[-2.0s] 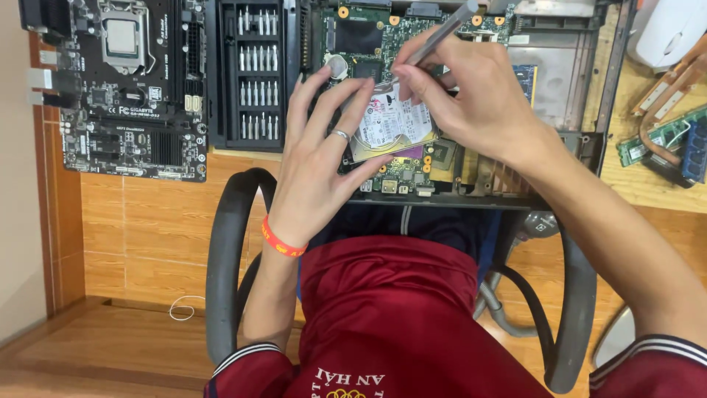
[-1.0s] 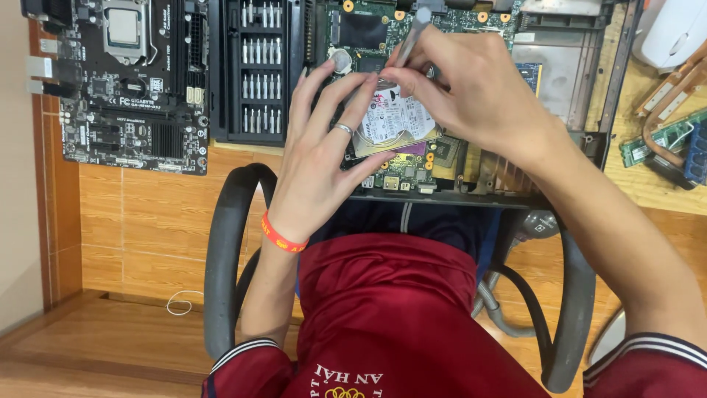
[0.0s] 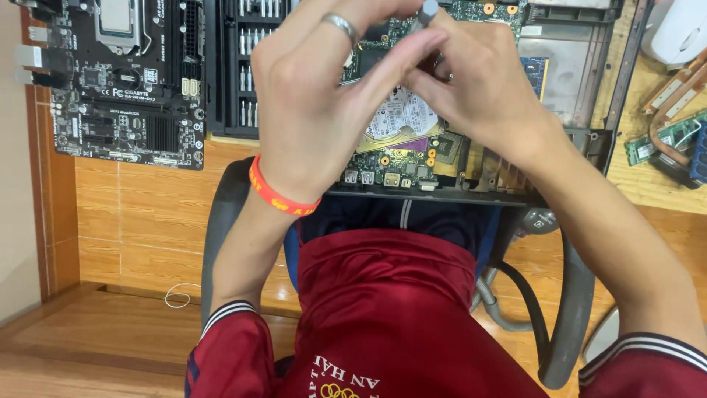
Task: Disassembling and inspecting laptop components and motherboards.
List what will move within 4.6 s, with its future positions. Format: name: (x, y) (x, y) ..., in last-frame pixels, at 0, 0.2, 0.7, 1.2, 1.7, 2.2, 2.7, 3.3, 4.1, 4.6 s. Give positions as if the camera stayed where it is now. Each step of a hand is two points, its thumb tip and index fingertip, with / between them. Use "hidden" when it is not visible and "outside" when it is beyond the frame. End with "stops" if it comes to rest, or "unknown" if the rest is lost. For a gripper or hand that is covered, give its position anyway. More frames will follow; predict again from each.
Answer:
silver precision screwdriver: (420, 22) (425, 13) (442, 30) (438, 43) (435, 33) (448, 53) (454, 46) (456, 57) (478, 87) (481, 109)
laptop hard drive with white label: (395, 113) (395, 113) (395, 113) (395, 113) (402, 112) (411, 111) (408, 108) (405, 109) (398, 109) (397, 107)
left hand: (425, 38)/(403, 12) (427, 20)/(405, 5) (408, 60)/(428, 15) (388, 89)/(380, 59) (406, 77)/(393, 54) (401, 80)/(394, 47) (414, 153)/(388, 66) (411, 151)/(388, 64) (408, 150)/(388, 71) (401, 147)/(386, 75)
right hand: (398, 70)/(417, 39) (397, 68)/(417, 50) (436, 57)/(436, 29) (429, 63)/(450, 26) (413, 56)/(447, 33) (428, 73)/(435, 43) (423, 68)/(449, 43) (428, 76)/(420, 53) (423, 87)/(425, 76) (417, 89)/(444, 86)

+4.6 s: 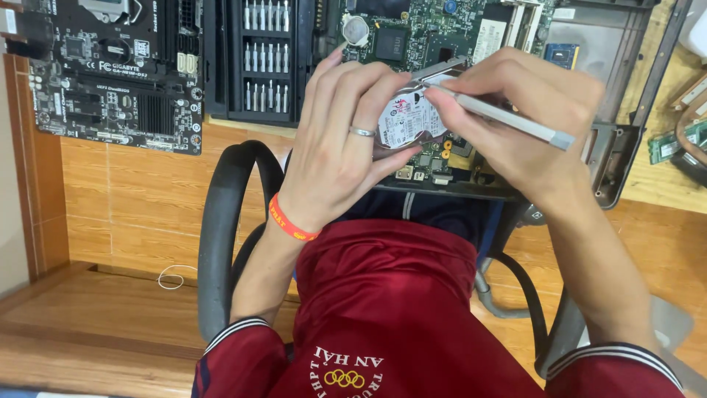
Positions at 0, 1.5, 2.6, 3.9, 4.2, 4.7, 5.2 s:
silver precision screwdriver: (499, 115) (499, 119) (483, 131) (486, 128) (486, 126) (489, 127) (481, 123)
right hand: (431, 90)/(460, 89) (459, 109)/(491, 103) (461, 129)/(461, 104) (458, 123)/(477, 111) (446, 128)/(465, 98) (462, 106)/(475, 114) (446, 117)/(455, 98)

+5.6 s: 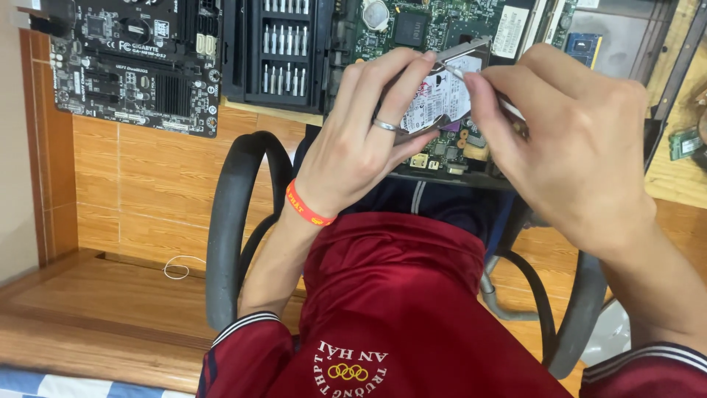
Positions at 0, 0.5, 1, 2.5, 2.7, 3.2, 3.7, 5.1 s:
silver precision screwdriver: (508, 107) (503, 106) (507, 103) (554, 96) (553, 91) (554, 96) (536, 106) (535, 95)
black screwdriver bit holder: (283, 35) (283, 35) (283, 35) (283, 35) (283, 35) (283, 35) (283, 35) (209, 13)
left hand: (427, 134)/(422, 62) (422, 134)/(424, 64) (423, 132)/(423, 62) (427, 130)/(424, 68) (425, 128)/(421, 66) (429, 134)/(421, 65) (442, 148)/(424, 55) (247, 43)/outside
right hand: (471, 80)/(486, 79) (464, 97)/(487, 83) (466, 91)/(492, 83) (530, 81)/(528, 60) (529, 82)/(530, 63) (521, 77)/(526, 62) (508, 94)/(513, 80) (512, 96)/(516, 79)

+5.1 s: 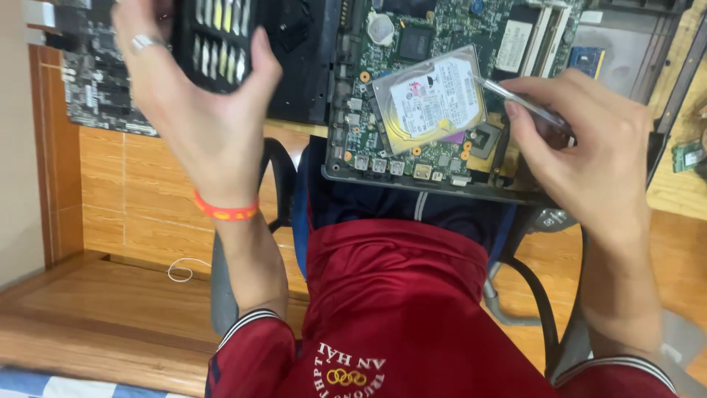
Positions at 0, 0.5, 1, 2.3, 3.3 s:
silver precision screwdriver: (530, 106) (519, 117) (529, 114) (591, 141) (566, 169)
laptop hard drive with white label: (429, 99) (429, 99) (429, 99) (464, 160) (482, 163)
right hand: (508, 107)/(512, 91) (500, 114)/(499, 96) (514, 110)/(516, 90) (560, 145)/(568, 109) (534, 150)/(547, 143)

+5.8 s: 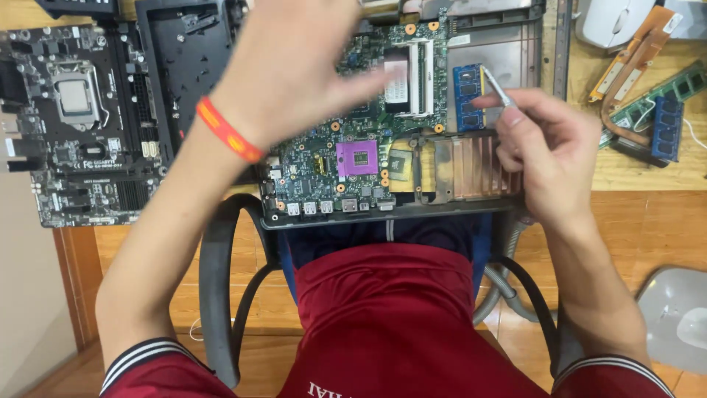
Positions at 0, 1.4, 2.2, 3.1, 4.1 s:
silver precision screwdriver: (505, 98) (489, 100) (494, 96) (488, 94) (497, 50)
green laptop motherboard: (348, 116) (348, 116) (348, 116) (351, 106) (367, 106)
right hand: (507, 112)/(486, 102) (492, 113)/(476, 104) (495, 109)/(480, 100) (492, 106)/(479, 102) (500, 69)/(481, 67)

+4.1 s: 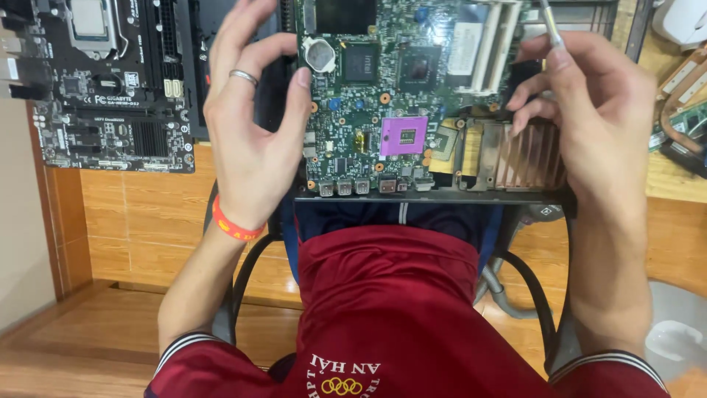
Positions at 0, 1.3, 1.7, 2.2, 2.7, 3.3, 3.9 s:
silver precision screwdriver: (553, 33) hidden hidden (567, 26) (569, 20) (688, 69) hidden
green laptop motherboard: (402, 84) (599, 148) (551, 115) (408, 89) (398, 82) (389, 58) (389, 58)
left hand: (303, 75)/(295, 50) (500, 238)/(501, 205) (443, 127)/(436, 91) (310, 71)/(306, 42) (309, 64)/(303, 41) (367, 75)/outside (394, 80)/outside

